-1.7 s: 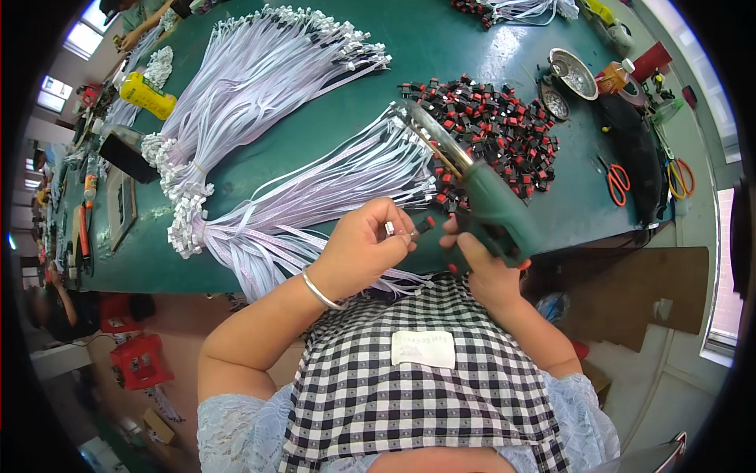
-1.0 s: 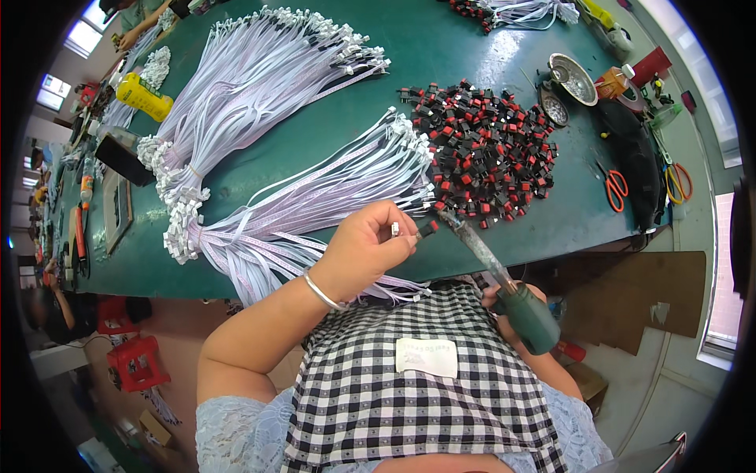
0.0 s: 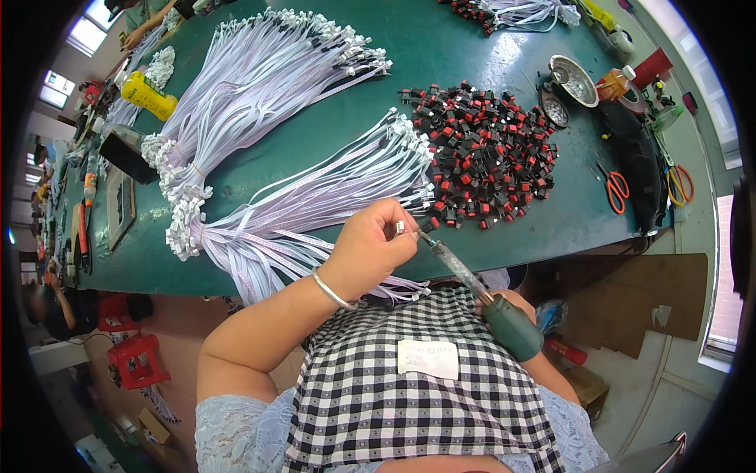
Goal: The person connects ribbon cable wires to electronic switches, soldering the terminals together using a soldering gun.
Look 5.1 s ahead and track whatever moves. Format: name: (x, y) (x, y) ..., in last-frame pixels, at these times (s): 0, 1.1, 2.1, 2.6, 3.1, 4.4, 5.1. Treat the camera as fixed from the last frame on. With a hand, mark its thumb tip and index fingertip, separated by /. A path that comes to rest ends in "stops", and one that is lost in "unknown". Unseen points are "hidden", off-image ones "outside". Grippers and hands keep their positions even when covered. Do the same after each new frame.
green soldering gun: (501, 313) (472, 183) (461, 190) (473, 206) (463, 220) (498, 307) (528, 260)
white ribbon cable: hidden (391, 234) (402, 235) (407, 234) (409, 244) (410, 224) (409, 233)
black and red switch: hidden (432, 239) (427, 238) (431, 238) (430, 243) (427, 215) (425, 228)
right hand: (480, 310)/(484, 298) (439, 236)/(440, 219) (434, 238)/(433, 224) (433, 245)/(434, 224) (435, 249)/(438, 215) (476, 312)/(480, 306) (494, 271)/(492, 251)

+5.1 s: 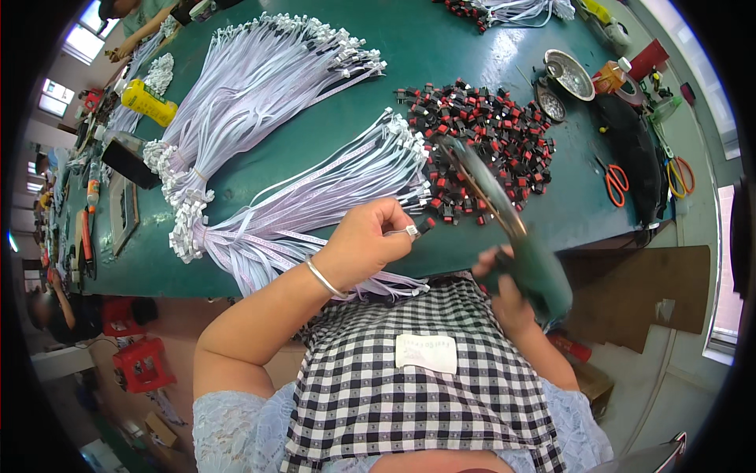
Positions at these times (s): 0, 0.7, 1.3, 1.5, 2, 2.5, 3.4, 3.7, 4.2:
green soldering gun: (528, 255) (474, 228) (476, 226) (551, 208) (487, 136) (551, 106) (479, 208) (469, 193) (452, 194)
white ribbon cable: (409, 231) (408, 244) (413, 250) (406, 247) (414, 287) (408, 282) hidden hidden hidden
black and red switch: (425, 225) (435, 250) (435, 252) (431, 250) (430, 283) (426, 283) hidden hidden hidden
white ribbon cable: hidden hidden hidden hidden hidden (393, 211) (396, 244) (391, 244) (389, 240)
black and red switch: hidden hidden hidden hidden hidden hidden (433, 243) (425, 240) (418, 240)
left hand: (410, 238)/(404, 235) (410, 259)/(406, 240) (408, 258)/(407, 242) (405, 254)/(405, 242) (404, 287)/(420, 277) (389, 215)/(388, 206) (390, 256)/(391, 245) (392, 255)/(389, 245) (393, 251)/(390, 246)
right hand: (494, 267)/(492, 248) (439, 256)/(445, 225) (435, 261)/(441, 237) (522, 228)/(527, 194) (511, 158)/(513, 131) (532, 163)/(540, 130) (439, 260)/(446, 213) (436, 247)/(437, 213) (426, 251)/(428, 204)

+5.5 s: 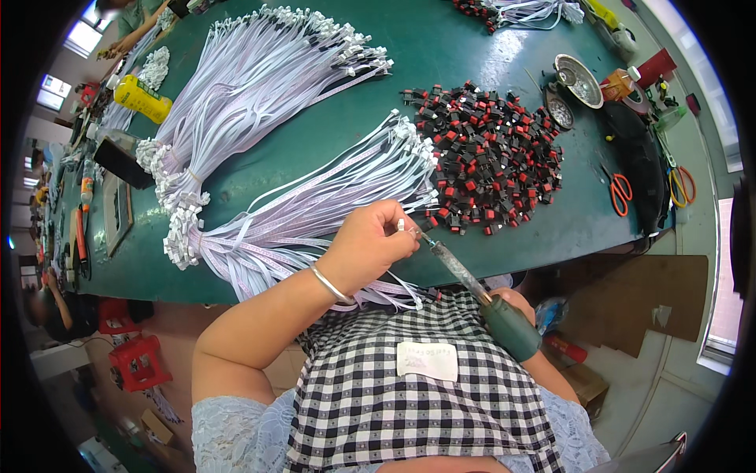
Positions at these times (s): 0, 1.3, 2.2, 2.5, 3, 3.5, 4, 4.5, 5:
green soldering gun: (500, 315) (495, 170) (504, 170) (510, 179) (474, 183) (475, 191) (470, 212) (470, 217) (510, 317)
white ribbon cable: (400, 226) (434, 220) (437, 217) (444, 227) (391, 248) (403, 239) (403, 242) (405, 245) (406, 227)
black and red switch: (429, 223) (456, 220) (458, 214) (465, 223) (425, 245) (427, 244) (428, 248) (429, 247) (428, 226)
left hand: (412, 235)/(408, 235) (432, 243)/(418, 235) (434, 238)/(425, 223) (447, 250)/(435, 235) (410, 258)/(403, 248) (402, 254)/(399, 239) (409, 254)/(409, 249) (414, 254)/(410, 251) (414, 239)/(411, 234)
right hand: (483, 319)/(500, 294) (465, 226)/(461, 208) (468, 217)/(465, 200) (471, 228)/(471, 209) (443, 236)/(443, 225) (434, 248)/(439, 228) (433, 255)/(437, 231) (431, 255)/(435, 233) (491, 319)/(481, 305)

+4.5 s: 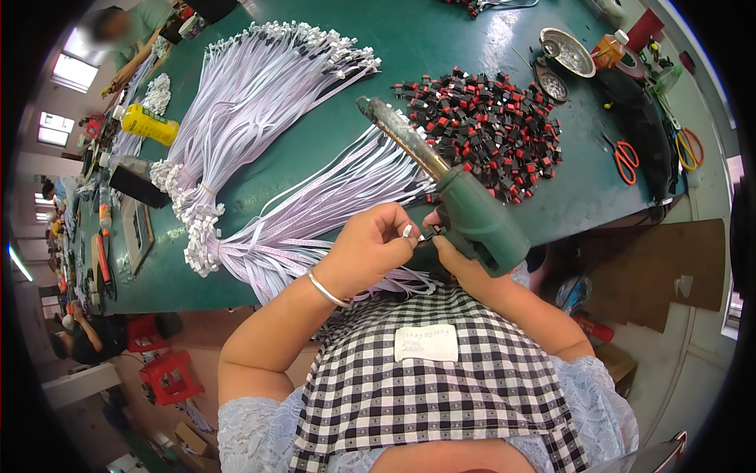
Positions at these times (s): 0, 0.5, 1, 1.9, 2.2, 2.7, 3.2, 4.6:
green soldering gun: (468, 199) (522, 296) (517, 293) (474, 193) (476, 194) (474, 200) (491, 196) (504, 122)
white ribbon cable: (406, 232) (407, 215) (409, 215) (419, 236) (421, 238) (418, 239) (417, 236) (422, 245)
black and red switch: (431, 232) (428, 212) (431, 210) (441, 237) (439, 242) (435, 244) (436, 243) (443, 262)
left hand: (416, 239)/(412, 237) (415, 225)/(412, 221) (416, 226)/(411, 223) (415, 251)/(410, 240) (414, 253)/(410, 244) (412, 253)/(408, 244) (412, 245)/(411, 240) (401, 240)/(399, 227)
right hand: (434, 240)/(435, 217) (503, 299)/(492, 286) (497, 299)/(501, 291) (444, 241)/(445, 216) (443, 250)/(444, 233) (440, 250)/(442, 233) (456, 235)/(459, 214) (533, 131)/(524, 110)

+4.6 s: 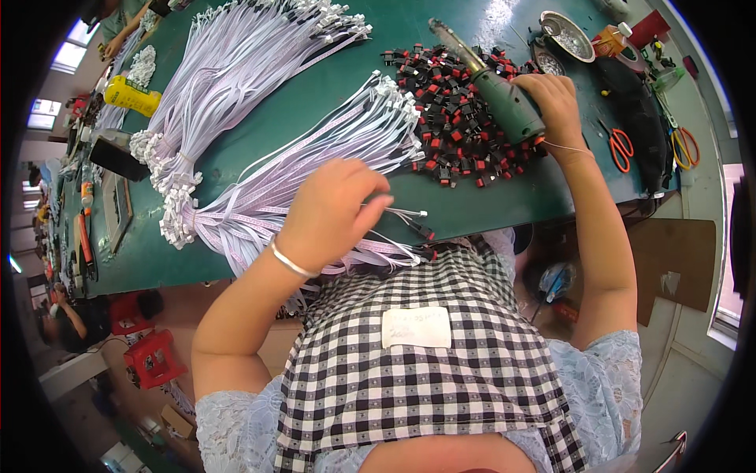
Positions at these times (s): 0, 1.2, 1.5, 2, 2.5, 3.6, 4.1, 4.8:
green soldering gun: (496, 92) (485, 151) (482, 165) (470, 161) (464, 161) (503, 272) (534, 265) (458, 158)
black and red switch: (426, 233) hidden hidden hidden hidden (426, 218) stops
white ribbon cable: hidden (418, 225) (417, 236) (415, 225) (415, 224) (405, 185) (411, 192) (414, 210)
black and red switch: hidden (438, 213) (433, 219) (429, 221) (428, 220) (421, 175) (420, 178) (427, 200)
left hand: (383, 208)/(381, 194) (400, 230)/(403, 218) (400, 240)/(399, 230) (406, 232)/(401, 224) (403, 231)/(399, 226) (405, 191)/(399, 191) (404, 191)/(398, 192) (409, 212)/(400, 210)
right hand: (526, 104)/(518, 81) (448, 212)/(457, 171) (440, 230)/(450, 177) (441, 217)/(438, 199) (437, 218)/(439, 192) (484, 283)/(493, 266) (500, 248)/(498, 235) (434, 203)/(436, 177)

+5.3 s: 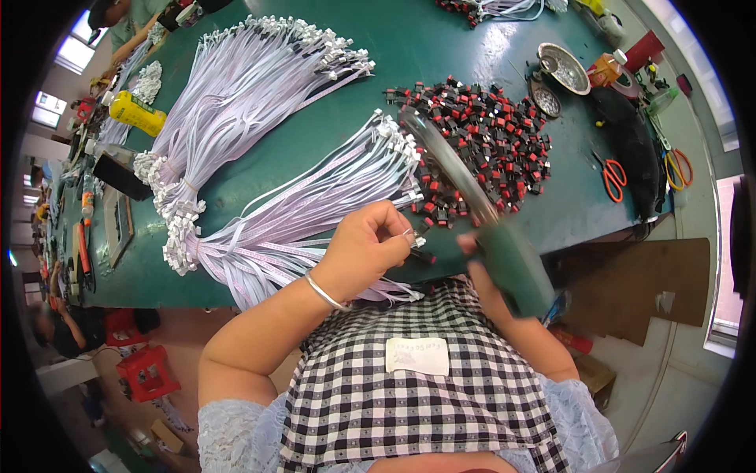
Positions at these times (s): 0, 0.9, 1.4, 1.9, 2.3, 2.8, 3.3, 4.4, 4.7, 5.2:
green soldering gun: (504, 251) (516, 310) (465, 206) (482, 200) (475, 221) (469, 244) (465, 204) (468, 241) (466, 249) (493, 252)
white ribbon cable: (417, 240) (411, 233) (417, 262) (400, 253) (406, 267) (400, 267) (402, 283) (421, 276) (420, 276) (420, 262)
black and red switch: (424, 225) (420, 216) (427, 248) (431, 246) (428, 253) (425, 260) (423, 261) (433, 256) (430, 259) (429, 244)
left hand: (410, 240)/(401, 240) (408, 232)/(398, 231) (410, 262)/(402, 257) (400, 259)/(399, 238) (395, 271)/(395, 256) (395, 274)/(399, 258) (403, 270)/(404, 256) (413, 266)/(408, 263) (410, 268)/(407, 264) (410, 260)/(407, 255)
right hand: (465, 253)/(467, 220) (499, 313)/(493, 298) (433, 257)/(434, 223) (437, 251)/(441, 227) (432, 264)/(434, 240) (432, 267)/(433, 244) (433, 256)/(435, 237) (446, 258)/(443, 238) (440, 267)/(436, 248) (460, 263)/(463, 233)

